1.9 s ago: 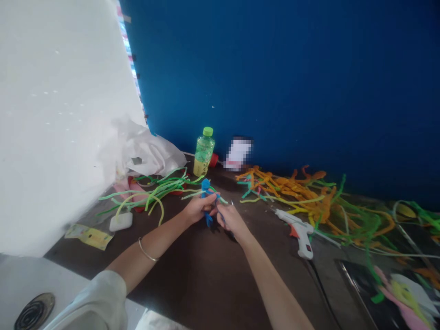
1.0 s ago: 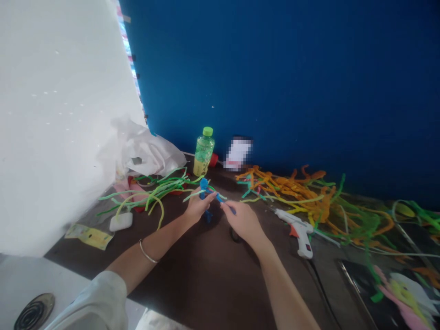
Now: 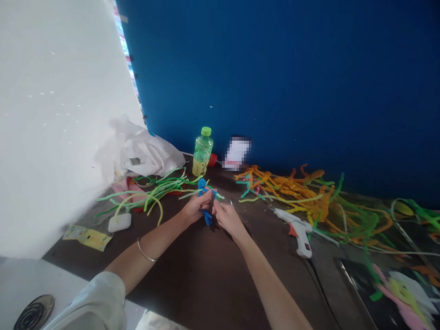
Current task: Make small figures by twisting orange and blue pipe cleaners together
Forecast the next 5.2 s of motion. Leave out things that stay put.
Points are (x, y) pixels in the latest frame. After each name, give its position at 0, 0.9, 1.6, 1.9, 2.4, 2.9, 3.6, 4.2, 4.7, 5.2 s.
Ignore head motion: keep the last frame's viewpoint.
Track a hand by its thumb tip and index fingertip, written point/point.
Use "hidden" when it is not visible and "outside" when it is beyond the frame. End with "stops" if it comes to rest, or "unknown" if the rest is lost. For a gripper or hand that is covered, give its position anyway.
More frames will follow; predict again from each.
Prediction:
right hand: (214, 199)/(215, 213) (225, 199)/(222, 204) (217, 199)/(215, 210) (216, 201)/(212, 213) (215, 206)/(214, 212) (229, 198)/(226, 202) (218, 198)/(216, 210) (215, 205)/(214, 213) (226, 196)/(225, 199) (220, 198)/(221, 211)

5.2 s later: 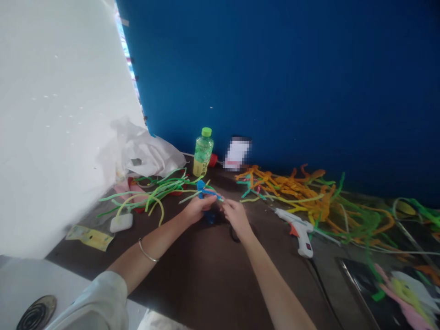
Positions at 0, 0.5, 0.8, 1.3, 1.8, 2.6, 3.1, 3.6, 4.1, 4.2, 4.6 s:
blue pipe cleaner figure with light green arm: (206, 197) (205, 196) (204, 196) (206, 197) (207, 199) (202, 193) (203, 194) (205, 200) (215, 194) (217, 201) (211, 219)
left hand: (216, 197)/(215, 196) (217, 196)/(215, 193) (217, 196)/(215, 193) (220, 199)/(217, 196) (217, 198)/(214, 197) (215, 193)/(212, 191) (214, 194)/(212, 191) (214, 196)/(219, 191) (199, 182)/(202, 177) (202, 184)/(209, 183) (223, 204)/(226, 198)
right hand: (221, 198)/(222, 211) (214, 203)/(221, 216) (219, 202)/(223, 213) (227, 196)/(227, 201) (224, 195)/(223, 207) (216, 202)/(215, 210) (221, 202)/(218, 204) (227, 199)/(223, 200) (241, 195)/(238, 195) (240, 196)/(236, 196) (230, 201)/(226, 201)

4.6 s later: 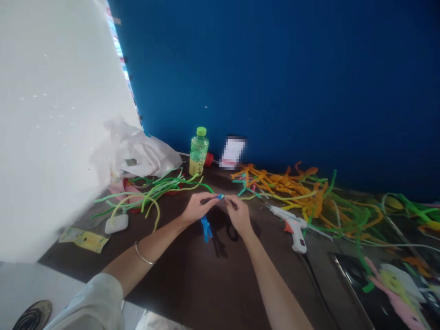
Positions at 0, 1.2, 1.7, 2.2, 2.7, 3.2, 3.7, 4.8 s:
blue pipe cleaner figure with light green arm: (207, 218) (207, 222) (207, 221) (208, 223) (206, 225) (206, 224) (206, 226) (205, 228)
left hand: (219, 202)/(221, 197) (219, 205)/(221, 205) (214, 199)/(217, 198) (213, 201)/(219, 200) (220, 206)/(221, 207) (216, 201)/(218, 200) (214, 201)/(219, 198) (218, 204)/(219, 203)

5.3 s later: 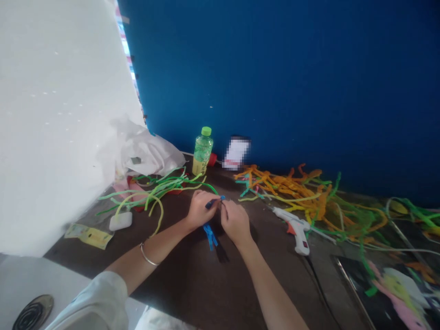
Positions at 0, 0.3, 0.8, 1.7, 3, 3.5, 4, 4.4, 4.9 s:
blue pipe cleaner figure with light green arm: (208, 225) (208, 227) (204, 230) (206, 224) (206, 223) (207, 219) (207, 222) (207, 219) (205, 216)
left hand: (218, 201)/(221, 200) (220, 203)/(223, 203) (221, 212)/(225, 212) (221, 201)/(222, 203) (223, 210)/(224, 212) (223, 205)/(222, 205) (221, 204)/(222, 206) (220, 207)/(222, 208) (220, 212)/(215, 204)
right hand: (223, 206)/(220, 203) (225, 207)/(224, 207) (224, 207)/(226, 209) (224, 201)/(224, 202) (226, 206)/(225, 210) (226, 206)/(223, 207) (224, 209)/(223, 214) (227, 214)/(219, 210) (223, 212)/(224, 220)

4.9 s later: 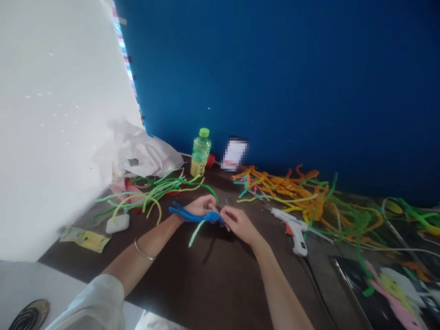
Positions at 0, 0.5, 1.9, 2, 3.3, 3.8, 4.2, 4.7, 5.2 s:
blue pipe cleaner figure with light green arm: (203, 217) (203, 213) (216, 201) (216, 201) (208, 195) (210, 194) (212, 198) (213, 200) (209, 195)
right hand: (221, 214)/(222, 222) (221, 209)/(220, 213) (235, 206)/(234, 208) (235, 206)/(234, 209) (233, 202)/(236, 194) (220, 210)/(227, 198) (231, 200)/(228, 202) (232, 204)/(235, 199) (224, 205)/(223, 199)

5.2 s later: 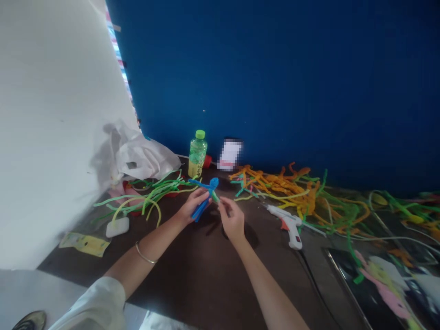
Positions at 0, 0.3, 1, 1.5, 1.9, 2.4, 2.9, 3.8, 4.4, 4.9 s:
blue pipe cleaner figure with light green arm: (208, 195) (210, 198) (209, 208) (206, 204) (200, 199) (201, 198) (204, 201) (205, 201) stops
yellow-green pipe cleaner: hidden hidden hidden hidden hidden hidden hidden (341, 194) (258, 228) (258, 224)
left hand: (209, 194)/(209, 189) (213, 198)/(215, 197) (216, 211)/(219, 206) (213, 200)/(213, 208) (207, 195)/(209, 201) (209, 193)/(208, 198) (209, 194)/(207, 203) (212, 199)/(211, 202) (214, 201)/(214, 205) (214, 200)/(213, 201)
right hand: (222, 204)/(221, 198) (232, 204)/(224, 199) (236, 206)/(224, 198) (232, 209)/(223, 206) (241, 206)/(233, 204) (335, 199)/(336, 201) unknown

